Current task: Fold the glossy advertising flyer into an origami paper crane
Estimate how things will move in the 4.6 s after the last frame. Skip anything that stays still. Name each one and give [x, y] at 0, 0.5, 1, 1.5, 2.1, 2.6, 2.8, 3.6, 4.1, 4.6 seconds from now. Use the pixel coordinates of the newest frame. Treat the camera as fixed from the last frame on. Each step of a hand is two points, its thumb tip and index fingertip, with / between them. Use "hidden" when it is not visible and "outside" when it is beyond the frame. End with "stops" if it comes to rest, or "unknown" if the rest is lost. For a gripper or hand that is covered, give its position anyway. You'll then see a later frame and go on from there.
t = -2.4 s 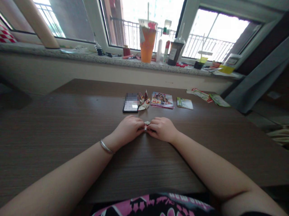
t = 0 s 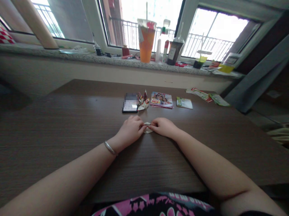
left hand: [146, 126]/[143, 129] [146, 127]/[142, 130] [145, 127]/[141, 129] [145, 127]/[140, 129] [142, 128]/[140, 127] [140, 128]/[143, 122] [142, 128]/[144, 124] [143, 129]/[146, 124] [143, 128]/[146, 119] [142, 128]/[146, 119]
right hand: [148, 127]/[153, 130] [147, 128]/[153, 130] [147, 127]/[153, 130] [149, 129]/[155, 130] [150, 129]/[155, 128] [150, 128]/[154, 125] [149, 127]/[153, 124] [151, 122]/[151, 123] stops

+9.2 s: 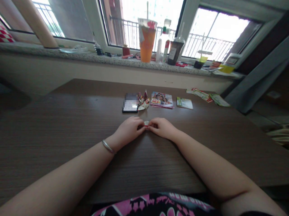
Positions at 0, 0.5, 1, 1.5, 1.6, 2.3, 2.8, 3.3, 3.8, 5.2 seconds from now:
left hand: [146, 128]/[142, 130] [146, 127]/[141, 130] [145, 127]/[141, 130] [144, 127]/[140, 129] [144, 127]/[140, 129] [144, 127]/[141, 128] [146, 131]/[148, 131] [144, 131]/[146, 132] [144, 132]/[147, 131] [145, 130]/[145, 130]
right hand: [147, 128]/[150, 130] [148, 127]/[152, 129] [148, 128]/[152, 130] [148, 128]/[151, 129] [148, 128]/[151, 129] [150, 128]/[152, 129] [151, 127]/[151, 126] [152, 127]/[151, 126] [152, 127]/[150, 123] [150, 128]/[149, 127]

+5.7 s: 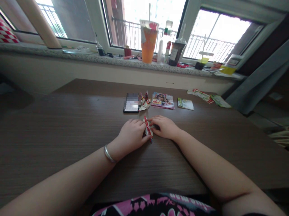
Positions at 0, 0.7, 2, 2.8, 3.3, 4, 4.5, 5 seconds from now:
left hand: [151, 137]/[147, 129] [144, 134]/[147, 126] [145, 128]/[143, 130] [145, 131]/[142, 131] [147, 129]/[142, 131] [145, 126]/[140, 129] stops

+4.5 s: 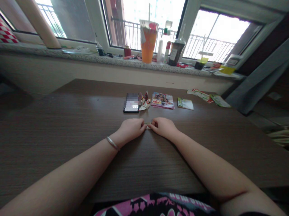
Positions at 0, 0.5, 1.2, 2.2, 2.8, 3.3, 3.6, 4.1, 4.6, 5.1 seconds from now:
folded red and white flyer: [148, 127] [148, 126] [148, 127] [150, 125] [149, 124] [151, 118] [154, 115] stops
left hand: [146, 125]/[141, 128] [146, 125]/[140, 127] [145, 125]/[139, 127] [144, 125]/[147, 126] [144, 125]/[146, 128] [148, 119]/[146, 121] [152, 117]/[150, 118] [151, 113]/[150, 115] [152, 112]/[152, 114] [152, 114]/[151, 114]
right hand: [149, 126]/[154, 128] [149, 126]/[154, 128] [153, 127]/[156, 129] [155, 127]/[153, 125] [152, 126]/[151, 125] [154, 119]/[153, 121] [157, 117]/[155, 118] [157, 113]/[155, 114] [156, 112]/[155, 112] [155, 114]/[155, 113]

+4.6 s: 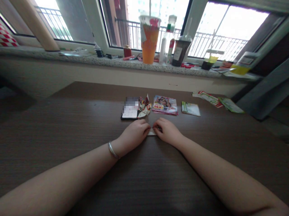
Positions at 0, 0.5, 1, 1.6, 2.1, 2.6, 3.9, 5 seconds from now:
left hand: [149, 129]/[149, 131] [150, 133]/[148, 132] [150, 133]/[148, 134] [150, 135]/[148, 137] [149, 131]/[149, 132] [150, 132]/[153, 135] [149, 134]/[151, 134] [152, 136]/[151, 137]
right hand: [155, 128]/[154, 129] [154, 132]/[154, 130] [156, 134]/[157, 133] [157, 135]/[158, 135] [159, 131]/[159, 132] [156, 136]/[154, 133] [156, 134]/[157, 133] [159, 131]/[159, 132]

